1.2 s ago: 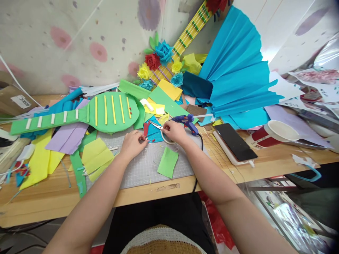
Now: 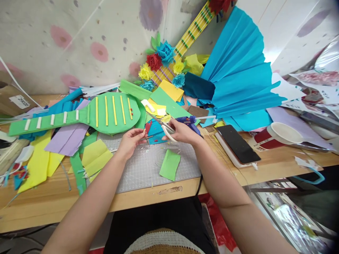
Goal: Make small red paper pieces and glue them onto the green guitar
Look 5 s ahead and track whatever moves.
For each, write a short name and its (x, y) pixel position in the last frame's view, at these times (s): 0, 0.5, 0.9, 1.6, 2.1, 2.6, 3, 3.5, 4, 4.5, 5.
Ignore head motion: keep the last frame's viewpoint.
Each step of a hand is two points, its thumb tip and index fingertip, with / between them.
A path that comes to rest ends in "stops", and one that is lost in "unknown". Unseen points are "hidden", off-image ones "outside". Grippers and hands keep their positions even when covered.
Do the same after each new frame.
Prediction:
white-handled scissors: (162, 123) (153, 133) (154, 135) (158, 132) (156, 135) (158, 136) (159, 135) (158, 136) stops
left hand: (146, 134)/(144, 131) (147, 133)/(144, 131) (148, 134)/(145, 132) (147, 131)/(146, 133) (150, 135)/(149, 134) (150, 135)/(150, 137) (148, 133)/(150, 134) (151, 136)/(149, 135) (148, 137)/(150, 137) (147, 136)/(148, 135) (146, 136)/(149, 142)
right hand: (164, 138)/(169, 131) (152, 148)/(158, 135) (152, 143)/(157, 135) (158, 137)/(162, 136) (158, 139)/(160, 137) (159, 139)/(163, 139) (160, 139)/(166, 139) (160, 140)/(165, 139) (158, 139)/(161, 138) (156, 139)/(162, 139) (157, 138)/(159, 136)

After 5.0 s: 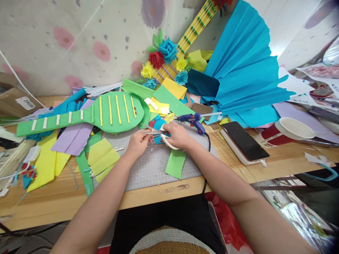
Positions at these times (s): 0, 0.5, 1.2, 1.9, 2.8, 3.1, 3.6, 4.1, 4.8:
left hand: (151, 134)/(154, 140) (152, 134)/(154, 134) (149, 134)/(152, 140) (148, 135)/(153, 138) (151, 134)/(154, 134) stops

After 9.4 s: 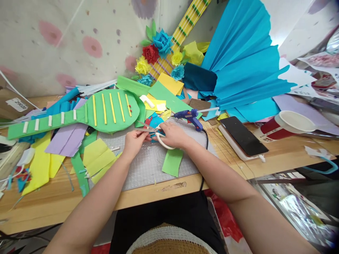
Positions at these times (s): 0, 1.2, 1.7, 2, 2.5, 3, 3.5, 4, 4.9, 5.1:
small green paper rectangle: (172, 162) (172, 162) (172, 162) (172, 162) (163, 156) (165, 158) stops
right hand: (153, 138)/(159, 131) (157, 134)/(158, 130) (155, 134)/(159, 131) (156, 134)/(161, 133) (157, 135)/(162, 134) (159, 135)/(163, 134) (159, 135)/(164, 134) (157, 135)/(162, 134) (153, 135)/(157, 133) (154, 134)/(157, 133)

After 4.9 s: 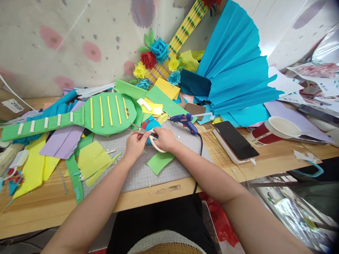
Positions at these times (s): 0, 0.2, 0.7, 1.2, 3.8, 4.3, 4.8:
white-handled scissors: (149, 133) (149, 134) (150, 134) (151, 132) (157, 127) stops
right hand: (150, 138)/(153, 136) (150, 137)/(153, 137) (150, 137)/(153, 136) (152, 136)/(155, 133) (160, 131)/(163, 131) stops

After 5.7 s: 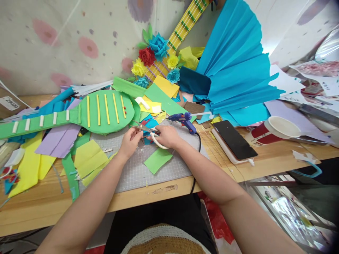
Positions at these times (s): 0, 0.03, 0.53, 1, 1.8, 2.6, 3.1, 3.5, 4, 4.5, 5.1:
left hand: (144, 130)/(143, 131) (144, 130)/(144, 131) (144, 128)/(142, 136) (145, 128)/(144, 134) (143, 130)/(142, 136) (146, 129)/(145, 135) (143, 133)/(143, 141) (144, 133)/(144, 142) (144, 132)/(147, 136) (144, 132)/(147, 134) (145, 132)/(145, 139)

